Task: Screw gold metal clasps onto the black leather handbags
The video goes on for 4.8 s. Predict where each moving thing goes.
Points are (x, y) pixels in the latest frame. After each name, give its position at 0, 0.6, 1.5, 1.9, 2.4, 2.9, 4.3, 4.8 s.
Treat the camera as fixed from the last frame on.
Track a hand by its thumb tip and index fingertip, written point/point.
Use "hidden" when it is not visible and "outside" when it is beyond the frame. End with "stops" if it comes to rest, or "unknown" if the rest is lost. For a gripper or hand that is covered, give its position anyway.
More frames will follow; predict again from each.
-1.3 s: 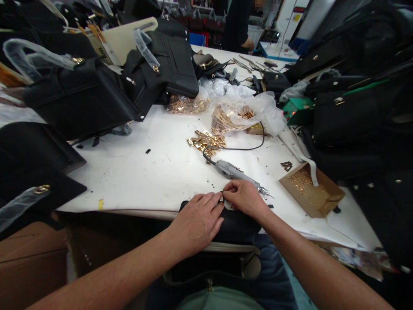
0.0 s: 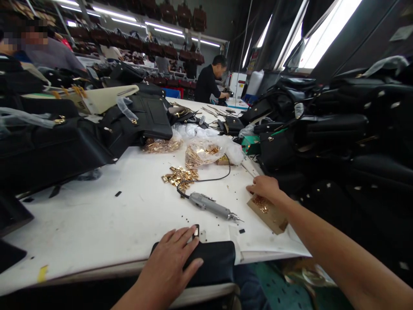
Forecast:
black leather handbag: (203, 276) (199, 284) (199, 287) (198, 288) (198, 283) (199, 281) (200, 273) (203, 275)
gray electric screwdriver: (210, 205) (210, 205) (210, 205) (210, 205) (210, 205) (210, 205) (208, 205) (255, 162)
right hand: (249, 187)/(253, 187) (216, 206)/(215, 207) (196, 228)/(191, 229) (198, 228)/(194, 226) (200, 226)/(198, 230) (199, 226)/(198, 229) (212, 213)/(211, 204) (242, 161)/(244, 167)

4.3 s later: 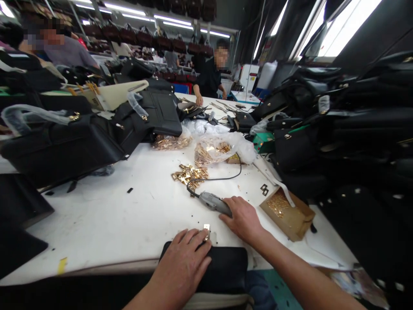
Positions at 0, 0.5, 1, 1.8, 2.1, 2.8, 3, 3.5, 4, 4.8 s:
black leather handbag: (213, 277) (216, 280) (216, 277) (210, 296) (208, 298) (207, 299) (207, 298) (207, 294) (206, 295) (214, 282)
gray electric screwdriver: (219, 206) (274, 162) (264, 166) (241, 202) (234, 205) (235, 205) (239, 203) (230, 194) (215, 195) (251, 176)
right hand: (224, 215)/(223, 205) (259, 161)/(260, 168) (253, 161)/(253, 167) (228, 198)/(228, 205) (220, 203)/(221, 209) (219, 204)/(220, 213) (223, 201)/(223, 207) (212, 196)/(213, 199) (197, 206)/(202, 213) (233, 177)/(232, 179)

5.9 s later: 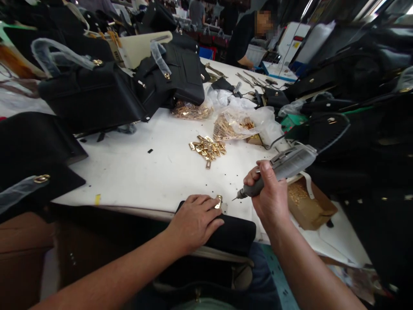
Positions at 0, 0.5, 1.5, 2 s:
gray electric screwdriver: (283, 169) (259, 181) (266, 178) (250, 176)
right hand: (265, 161)/(260, 167) (241, 176)/(238, 180) (244, 174)/(242, 178) (227, 176)/(228, 179)

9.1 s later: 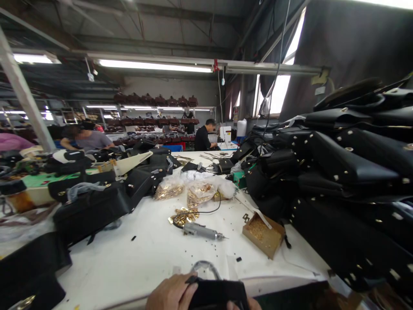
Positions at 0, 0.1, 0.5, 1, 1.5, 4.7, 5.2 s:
black leather handbag: hidden (214, 306) outside outside outside hidden hidden

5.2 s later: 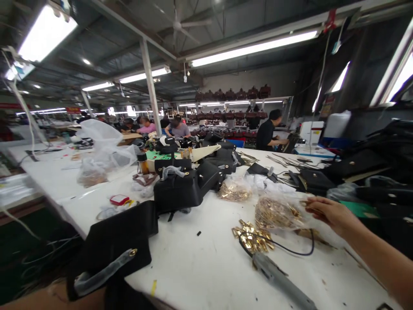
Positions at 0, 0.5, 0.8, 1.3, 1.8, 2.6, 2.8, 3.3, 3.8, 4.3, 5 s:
handful of gold clasp plates: (305, 204) (387, 308) outside outside stops
gold clasp frame: hidden hidden hidden (274, 241) (278, 245) outside outside outside outside outside outside
right hand: (310, 203)/(306, 203) (388, 304)/(381, 297) (360, 287)/(351, 282) (275, 247)/(275, 246) (280, 248)/(278, 248) outside outside outside/(265, 307) outside outside outside

